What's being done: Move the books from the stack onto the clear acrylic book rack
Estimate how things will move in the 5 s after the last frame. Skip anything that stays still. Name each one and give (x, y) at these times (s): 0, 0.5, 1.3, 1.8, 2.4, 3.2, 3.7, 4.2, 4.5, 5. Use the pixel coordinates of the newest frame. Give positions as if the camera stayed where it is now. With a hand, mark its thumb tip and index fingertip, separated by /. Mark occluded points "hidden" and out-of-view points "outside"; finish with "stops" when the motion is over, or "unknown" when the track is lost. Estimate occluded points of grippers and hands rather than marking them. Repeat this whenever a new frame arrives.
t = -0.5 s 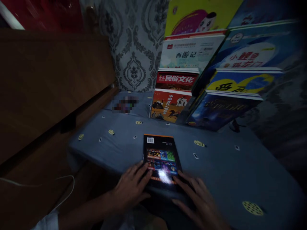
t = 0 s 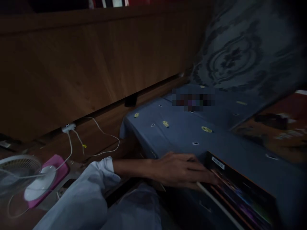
orange and black lion-cover book (动物王国): (242, 195) outside outside outside outside outside outside stops
red and black Great Wall-cover book (名胜典故): (193, 102) (193, 102) (193, 102) (193, 102) (193, 102) (193, 102) (195, 101) (195, 103) (194, 132) (218, 167)
left hand: (206, 191)/(214, 187) (231, 151)/(239, 152) (288, 140)/(294, 140) outside (302, 104)/(298, 109) (259, 116)/(265, 111) (198, 103)/(188, 98) (196, 105)/(190, 101) (191, 129)/(190, 121) (204, 148)/(208, 141)

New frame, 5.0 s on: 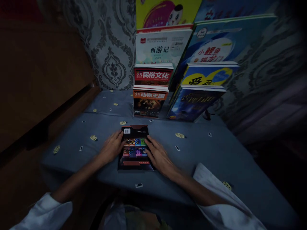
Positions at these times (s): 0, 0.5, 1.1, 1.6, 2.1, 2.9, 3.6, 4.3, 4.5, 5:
red and black Great Wall-cover book (名胜典故): (135, 148) (138, 145) (141, 144) (139, 144) (136, 144) (136, 146) (135, 148) (138, 149) stops
left hand: (124, 141)/(124, 134) (129, 135)/(131, 128) (149, 134)/(155, 129) (132, 132)/(136, 126) (131, 132)/(135, 126) (130, 133)/(134, 126) (117, 153)/(125, 144) (133, 184)/(146, 177) (149, 188)/(158, 178) (127, 140)/(131, 132)
right hand: (146, 149)/(143, 140) (145, 151)/(143, 140) (145, 151)/(143, 139) (141, 142)/(139, 132) (146, 135)/(145, 127) (151, 180)/(144, 162) (151, 186)/(144, 167) (153, 184)/(147, 164) (159, 181)/(154, 163) (137, 159)/(130, 150)

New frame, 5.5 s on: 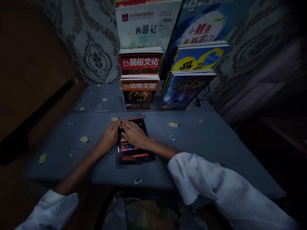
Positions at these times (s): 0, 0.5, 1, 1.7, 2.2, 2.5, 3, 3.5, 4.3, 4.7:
red and black Great Wall-cover book (名胜典故): (135, 140) (134, 140) (135, 141) (134, 140) (134, 145) (135, 146) (138, 128) stops
left hand: (116, 131)/(122, 121) (120, 129)/(123, 122) (134, 133)/(133, 121) (136, 134)/(139, 128) (141, 163)/(145, 141) (137, 176)/(145, 146) (144, 149)/(148, 129) (143, 146)/(148, 137) (129, 123)/(132, 118) (125, 152)/(133, 144)
right hand: (122, 133)/(120, 124) (136, 128)/(136, 120) (136, 128)/(136, 119) (140, 140)/(136, 129) (143, 165)/(140, 141) (144, 177)/(141, 145) (147, 149)/(144, 129) (147, 146)/(143, 131) (148, 145)/(143, 136) (146, 143)/(142, 136)

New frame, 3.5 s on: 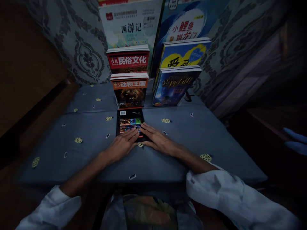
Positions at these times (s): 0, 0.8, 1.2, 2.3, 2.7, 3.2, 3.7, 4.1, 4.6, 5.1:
red and black Great Wall-cover book (名胜典故): (130, 125) (131, 126) (131, 125) (132, 130) (142, 157) (136, 153) (136, 142) (141, 140) (143, 134) (138, 138)
left hand: (137, 144)/(141, 134) (123, 122)/(126, 116) (119, 150)/(127, 142) (124, 151)/(127, 136) (128, 188)/(134, 164) (133, 186)/(134, 169) (127, 151)/(130, 139) (128, 148)/(132, 137) (122, 135)/(123, 123) (119, 127)/(118, 120)
right hand: (141, 143)/(136, 129) (141, 142)/(137, 133) (139, 140)/(136, 133) (142, 157)/(134, 144) (162, 180)/(147, 172) unknown

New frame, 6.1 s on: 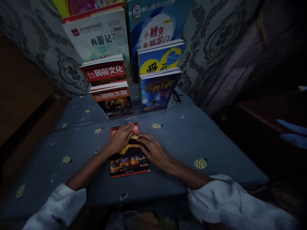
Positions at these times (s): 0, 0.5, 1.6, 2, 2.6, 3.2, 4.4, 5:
left hand: (132, 133)/(136, 126) (126, 132)/(131, 126) (116, 135)/(119, 128) (113, 160)/(116, 146) (146, 198)/(146, 171) (137, 155)/(140, 141) (123, 138)/(120, 129) (131, 134)/(129, 125)
right hand: (140, 145)/(133, 141) (140, 145)/(133, 139) (143, 172)/(136, 157) (143, 172)/(136, 158) (146, 173)/(139, 152) (145, 174)/(141, 151) (134, 145)/(134, 133) (134, 145)/(133, 133)

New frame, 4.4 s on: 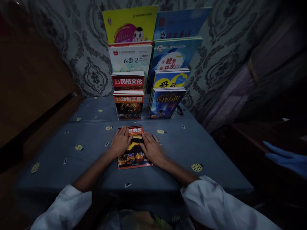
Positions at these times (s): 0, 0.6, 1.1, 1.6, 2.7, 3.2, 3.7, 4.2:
red and black Great Wall-cover book (名胜典故): (133, 147) (133, 147) (133, 147) (133, 151) (133, 152) (138, 140) (133, 109) (132, 103)
left hand: (131, 136)/(129, 129) (139, 134)/(137, 127) (131, 147)/(125, 136) (129, 150)/(128, 140) (124, 142)/(121, 134) (119, 133)/(122, 127) (115, 112)/(119, 105) (119, 103)/(121, 99)
right hand: (141, 143)/(141, 134) (141, 143)/(140, 134) (141, 144)/(141, 135) (137, 153)/(138, 141) (141, 155)/(138, 144) (151, 132)/(147, 128) (147, 115)/(145, 115) (144, 105)/(142, 106)

